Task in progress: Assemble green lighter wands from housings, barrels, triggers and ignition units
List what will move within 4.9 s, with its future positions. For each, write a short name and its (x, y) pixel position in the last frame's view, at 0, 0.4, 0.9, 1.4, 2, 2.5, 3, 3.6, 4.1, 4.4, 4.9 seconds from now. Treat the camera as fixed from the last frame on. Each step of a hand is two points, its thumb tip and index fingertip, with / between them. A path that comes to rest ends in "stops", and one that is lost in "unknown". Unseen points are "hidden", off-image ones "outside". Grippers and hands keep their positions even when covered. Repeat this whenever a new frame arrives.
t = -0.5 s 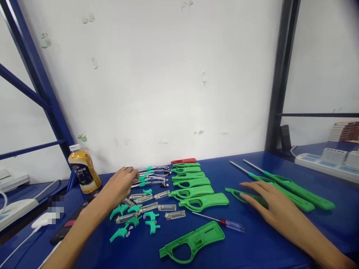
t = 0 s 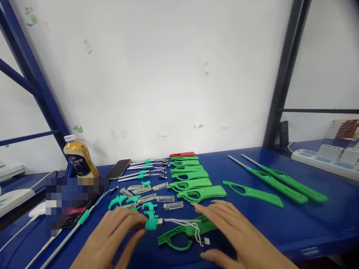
open green lighter housing half: (188, 232) (194, 230) (198, 238) (197, 237) (198, 240) stops
metal barrel with teal collar and wires: (151, 223) (159, 231) (157, 229) (153, 220) (157, 235) (158, 235) (154, 234) (151, 234) stops
left hand: (144, 230)/(145, 218) (151, 232)/(152, 232) (149, 229)/(150, 231) (148, 226)/(148, 225) (152, 234)/(153, 233) (156, 235)/(165, 229) (149, 236)/(166, 231) (145, 237)/(167, 231) (143, 238)/(166, 233) (143, 237)/(165, 235) (141, 236)/(166, 232)
right hand: (203, 255)/(194, 209) (202, 245)/(190, 214) (200, 262)/(190, 232) (200, 257)/(193, 233) (204, 249)/(196, 229) (202, 250)/(195, 233) (203, 250)/(197, 239) (202, 250)/(198, 243) stops

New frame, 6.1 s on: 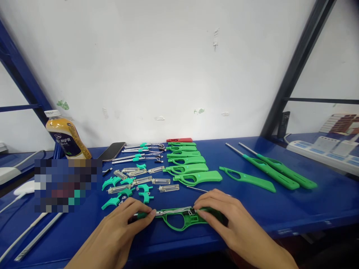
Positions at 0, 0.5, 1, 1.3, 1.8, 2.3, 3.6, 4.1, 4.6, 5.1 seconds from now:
teal trigger: (146, 197) (146, 197) (146, 197) (146, 197) (146, 197) (146, 197) (146, 197) (146, 197) (146, 198) (180, 219)
left hand: (136, 219)/(161, 215) (136, 219)/(165, 216) (137, 222)/(166, 215) (136, 222)/(166, 212) (135, 223)/(167, 215) (135, 221)/(164, 217) (144, 219)/(161, 207) (141, 195)/(145, 184) (139, 196)/(145, 186) (160, 218)/(176, 213)
right hand: (199, 212)/(193, 215) (196, 208)/(196, 213) (201, 200)/(200, 208) (199, 208)/(198, 210) (198, 209)/(196, 213) (200, 216)/(197, 214) (199, 220)/(201, 223) (200, 218)/(199, 221) stops

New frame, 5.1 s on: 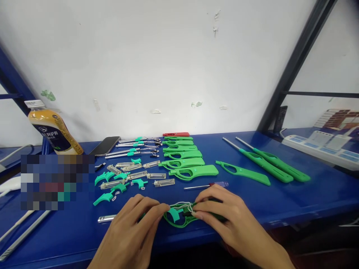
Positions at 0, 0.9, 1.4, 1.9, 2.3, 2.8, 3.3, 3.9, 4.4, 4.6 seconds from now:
metal barrel with teal collar and wires: (140, 214) (140, 215) (140, 219) (142, 213) (143, 213) (143, 210) stops
teal trigger: (175, 214) (182, 215) stops
left hand: (154, 213)/(170, 208) (162, 215)/(177, 216) (159, 215)/(172, 228) (161, 214)/(179, 213) (168, 206)/(175, 209) (165, 205)/(176, 207) (177, 219)/(180, 210) (178, 218)/(179, 212) (181, 217)/(179, 212) (181, 217)/(179, 211)
right hand: (196, 212)/(192, 217) (195, 215)/(194, 219) (197, 214)/(195, 218) (197, 214)/(193, 217) (197, 214)/(193, 217) (198, 212)/(194, 215) (196, 219)/(194, 221) (195, 224)/(198, 225) (195, 221)/(195, 221) (196, 220)/(195, 220)

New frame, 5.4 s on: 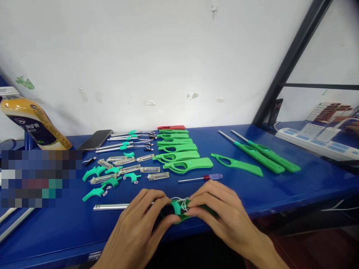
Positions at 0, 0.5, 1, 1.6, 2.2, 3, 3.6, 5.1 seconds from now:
metal barrel with teal collar and wires: (137, 205) (136, 207) (136, 207) (136, 208) (136, 208) (137, 207) (137, 207) (129, 219)
left hand: (175, 214)/(172, 203) (175, 213)/(173, 202) (176, 214)/(173, 203) (176, 212)/(174, 202) (176, 213)/(173, 204) (172, 211)/(175, 208) (167, 212)/(176, 206) (164, 218)/(177, 218)
right hand: (188, 209)/(190, 209) (190, 207)/(191, 209) (189, 208)/(193, 211) (190, 208)/(189, 213) (192, 204)/(188, 214) (190, 218)/(195, 219) (191, 221)/(194, 221) (191, 217)/(187, 204)

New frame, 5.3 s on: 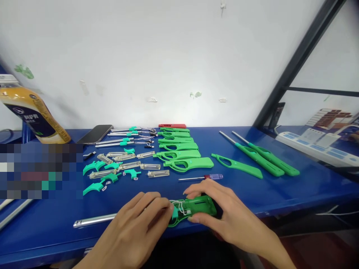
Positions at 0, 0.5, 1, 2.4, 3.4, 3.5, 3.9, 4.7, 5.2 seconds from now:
left hand: (162, 216)/(177, 212) (151, 209)/(173, 212) (162, 212)/(175, 212) (165, 219)/(176, 212) (174, 219)/(177, 216) (172, 220)/(177, 215) (147, 209)/(174, 209) (154, 207)/(175, 197) (147, 210)/(173, 203)
right hand: (190, 218)/(186, 200) (183, 203)/(177, 205) (180, 196)/(177, 200) (187, 216)/(185, 205) (185, 217)/(185, 204) (185, 218)/(185, 204) (186, 217)/(183, 201) (186, 219)/(173, 201) (186, 219)/(172, 206)

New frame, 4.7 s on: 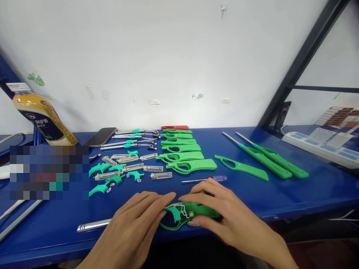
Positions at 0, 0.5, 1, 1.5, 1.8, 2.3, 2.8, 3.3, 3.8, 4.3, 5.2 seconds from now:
open green lighter housing half: (189, 213) (189, 213) (189, 213) (188, 214) (188, 214) (188, 214) (189, 212) (186, 206) stops
metal barrel with teal collar and wires: (130, 218) (130, 218) (129, 218) (129, 219) (126, 223) (126, 222) (132, 214) (131, 210) stops
clear plastic gas reservoir: (162, 176) (162, 176) (162, 176) (162, 176) (162, 176) (162, 176) (162, 176) (162, 176) (160, 176) (161, 170) (193, 142)
left hand: (157, 209)/(177, 199) (151, 212)/(176, 205) (146, 212)/(174, 208) (152, 208)/(169, 209) (154, 210)/(165, 210) (150, 213)/(162, 216) (156, 217)/(164, 216) (126, 184)/(135, 180) (135, 178)/(141, 181) (133, 176)/(136, 183) (129, 180)/(141, 175)
right hand: (189, 222)/(175, 203) (189, 222)/(175, 208) (189, 221)/(177, 211) (189, 221)/(178, 211) (189, 223)/(177, 212) (190, 222)/(178, 213) (191, 218)/(179, 210) (192, 209)/(184, 190) (168, 179)/(167, 178) (165, 173)/(165, 170) (194, 137)/(180, 132)

